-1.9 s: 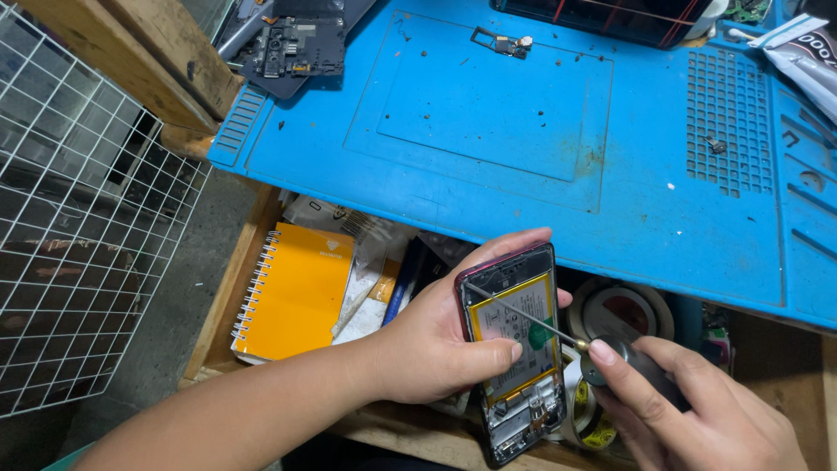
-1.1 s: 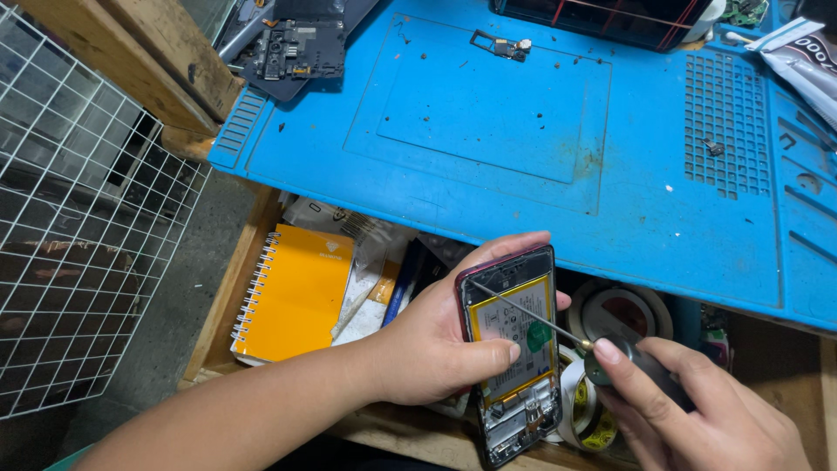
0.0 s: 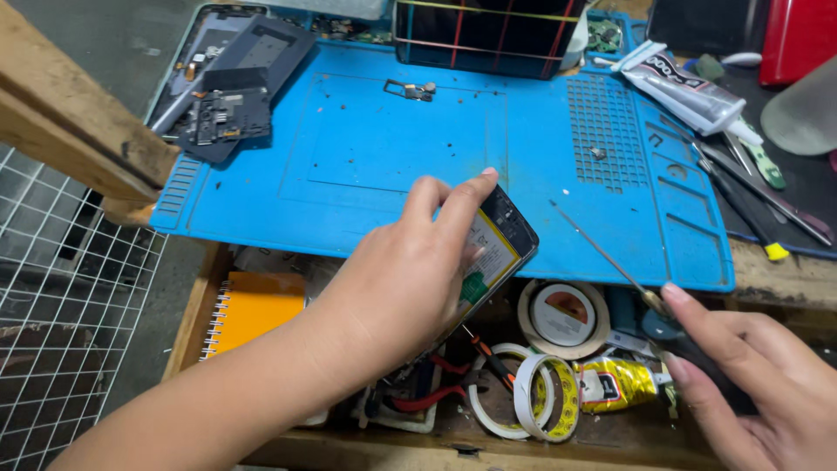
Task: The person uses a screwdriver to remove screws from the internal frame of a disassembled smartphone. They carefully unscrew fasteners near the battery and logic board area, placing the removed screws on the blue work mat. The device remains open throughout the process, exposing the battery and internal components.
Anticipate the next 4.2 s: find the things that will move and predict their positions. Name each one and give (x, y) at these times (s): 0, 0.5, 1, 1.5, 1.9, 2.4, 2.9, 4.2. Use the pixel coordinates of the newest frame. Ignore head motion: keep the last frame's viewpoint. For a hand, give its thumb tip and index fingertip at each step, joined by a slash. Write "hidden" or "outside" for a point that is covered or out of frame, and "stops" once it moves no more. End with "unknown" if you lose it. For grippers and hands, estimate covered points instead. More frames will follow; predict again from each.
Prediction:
opened smartphone with exposed battery: (460, 272) (451, 283) (437, 284) stops
black-handled electric screwdriver: (664, 321) (632, 319) (637, 314) (650, 329) (640, 320) (625, 301) (630, 302) (615, 299)
left hand: (469, 258)/(479, 183) (498, 312)/(473, 202) (479, 285)/(478, 216) (485, 283)/(499, 221) (488, 282)/(498, 223) (488, 283)/(498, 224) (486, 283)/(497, 222) (486, 288)/(484, 218)
right hand: (676, 359)/(681, 292) (646, 364)/(625, 295) (657, 363)/(635, 293) (673, 380)/(651, 314) (660, 369)/(639, 301) (635, 352)/(607, 288) (648, 360)/(615, 291) (626, 354)/(599, 287)

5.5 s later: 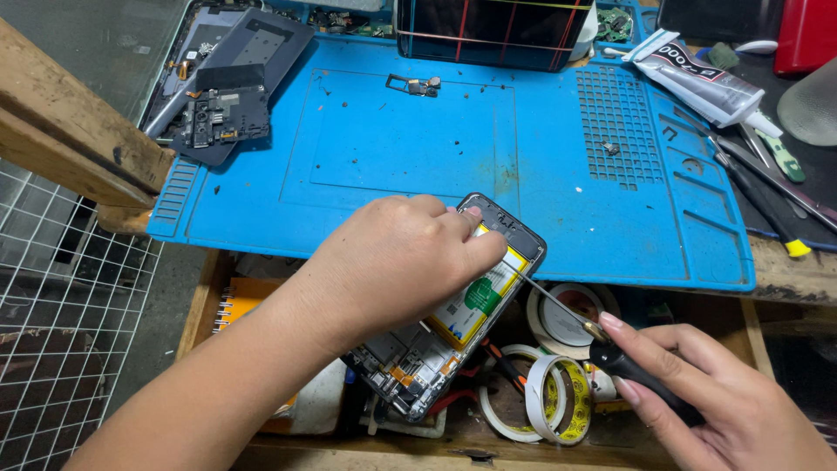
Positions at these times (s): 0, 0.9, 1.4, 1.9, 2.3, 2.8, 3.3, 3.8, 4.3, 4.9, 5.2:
opened smartphone with exposed battery: (450, 304) (450, 304) (451, 303) (450, 306) (449, 303) (445, 304) (441, 298) (449, 301) (451, 290) stops
black-handled electric screwdriver: (611, 351) (620, 359) (630, 365) (633, 384) (631, 381) (634, 385) (695, 382) (663, 360) (663, 357) stops
left hand: (460, 260)/(471, 248) (483, 261)/(474, 255) (490, 266)/(491, 249) (471, 279)/(503, 247) (475, 273)/(495, 253) (477, 281)/(492, 261) (456, 242)/(457, 231) (514, 333)/(513, 235) (510, 322)/(526, 236) (497, 311)/(527, 231) (503, 334)/(529, 233)
right hand: (632, 397)/(609, 326) (636, 399)/(626, 330) (641, 400)/(633, 335) (675, 417)/(634, 356) (673, 418)/(625, 350) (675, 419)/(641, 353) (724, 420)/(710, 351) (681, 400)/(665, 327) (685, 411)/(669, 339) (686, 413)/(668, 342) (685, 409)/(653, 339)

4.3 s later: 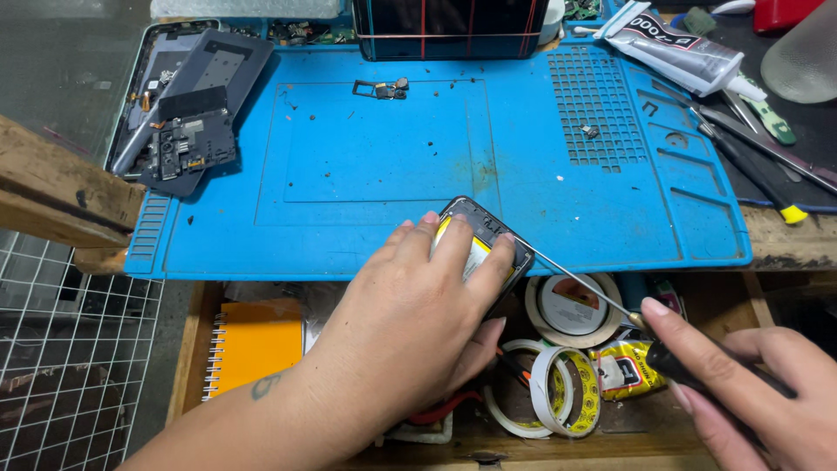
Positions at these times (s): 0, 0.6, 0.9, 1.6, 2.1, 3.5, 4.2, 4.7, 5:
opened smartphone with exposed battery: (432, 301) (441, 295) (435, 298) (427, 299) (426, 297) (431, 294) (431, 296) (428, 297) (408, 295)
black-handled electric screwdriver: (660, 343) (658, 338) (659, 338) (638, 308) (629, 304) (614, 292) (612, 290) (622, 313) (634, 328)
left hand: (495, 328)/(502, 239) (481, 317)/(502, 233) (490, 339)/(505, 236) (480, 320)/(499, 236) (479, 326)/(498, 234) (490, 345)/(500, 230) (472, 316)/(489, 232) (460, 331)/(470, 240) (455, 332)/(476, 246)
right hand: (687, 395)/(664, 324) (689, 398)/(663, 328) (687, 394)/(647, 327) (635, 370)/(598, 292) (625, 367)/(595, 289) (618, 362)/(579, 275) (608, 352)/(574, 271) (647, 364)/(618, 294) (677, 383)/(656, 309)

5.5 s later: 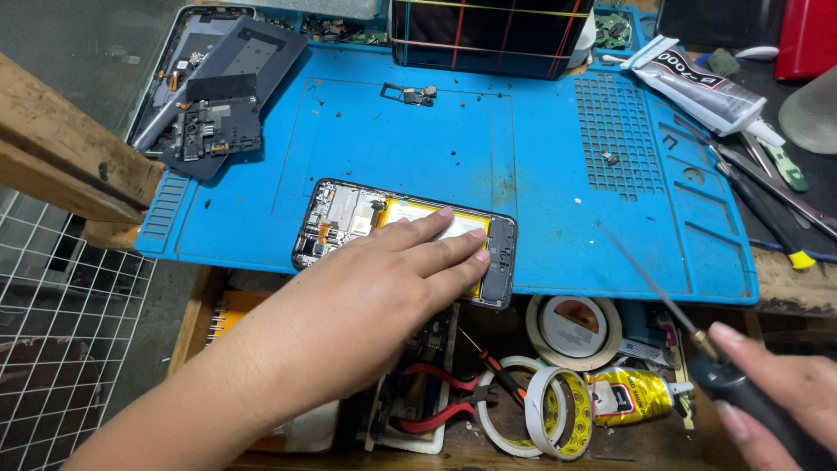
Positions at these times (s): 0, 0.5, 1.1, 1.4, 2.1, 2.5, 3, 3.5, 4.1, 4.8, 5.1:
black-handled electric screwdriver: (715, 369) (656, 444) (679, 416) (675, 425) (668, 276) (675, 280) (683, 272) (672, 264) (633, 248) stops
left hand: (408, 318)/(490, 252) (472, 397)/(470, 383) (476, 362)/(512, 328) (481, 378)/(509, 330) (461, 325)/(433, 226) (477, 330)/(500, 293) (471, 300)/(486, 240) (475, 312)/(489, 243) stops
right hand: (730, 403)/(731, 337) (682, 453)/(679, 427) (705, 456)/(673, 410) (697, 457)/(668, 421) (702, 320)/(655, 254) (709, 323)/(665, 262) (729, 315)/(669, 258) (712, 306)/(654, 248) (648, 294)/(602, 236) (644, 287)/(599, 236) (658, 291)/(611, 234)

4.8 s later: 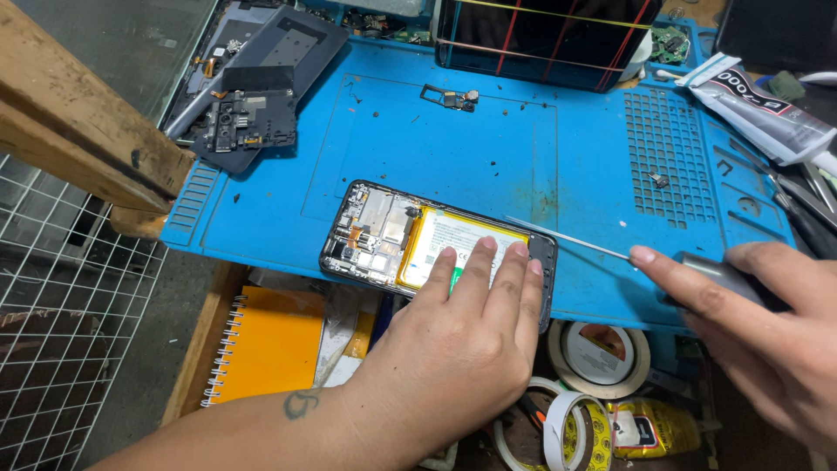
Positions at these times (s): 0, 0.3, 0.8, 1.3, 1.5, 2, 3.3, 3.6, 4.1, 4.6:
black-handled electric screwdriver: (680, 272) (675, 272) (676, 285) (673, 279) (672, 281) (673, 278) (666, 273) (650, 267) (625, 254) (605, 246)
left hand: (511, 331)/(529, 260) (511, 332)/(529, 261) (527, 333)/(521, 273) (527, 334)/(523, 279) (529, 334)/(521, 285) (529, 334)/(524, 282) (529, 333)/(526, 279) (525, 334)/(523, 280) (528, 329)/(520, 285) (530, 328)/(519, 283)
right hand: (686, 315)/(645, 257) (701, 321)/(658, 256) (712, 331)/(669, 269) (702, 327)/(660, 265) (697, 328)/(651, 269) (695, 326)/(656, 268) (686, 322)/(642, 267) (662, 316)/(612, 253) (642, 302)/(591, 242) (614, 293)/(571, 234)

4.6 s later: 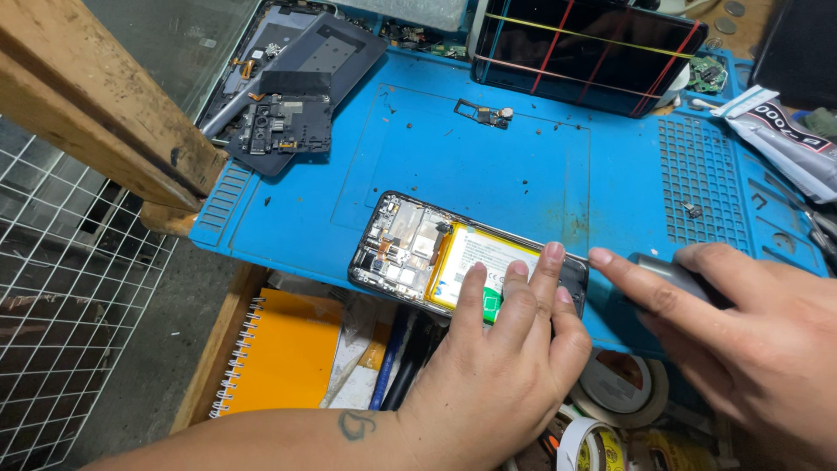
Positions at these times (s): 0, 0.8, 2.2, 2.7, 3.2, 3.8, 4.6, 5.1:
opened smartphone with exposed battery: (468, 268) (468, 267) (474, 276) (474, 276) (460, 274) (587, 336) (489, 283) (478, 290)
black-handled electric screwdriver: (636, 271) (636, 268) outside (772, 455) (777, 443) (813, 443) (792, 437) (757, 413)
left hand: (559, 348)/(550, 303) (557, 350)/(548, 303) outside (405, 444)/(385, 414) (525, 314)/(549, 260) (542, 409)/(585, 411) (499, 357)/(473, 252) (411, 323)/(511, 273)
right hand: (642, 317)/(603, 256) (644, 314)/(607, 254) outside (730, 439)/(763, 409) (763, 418)/(790, 386) (807, 465)/outside outside/(822, 428) (764, 454)/(774, 402)

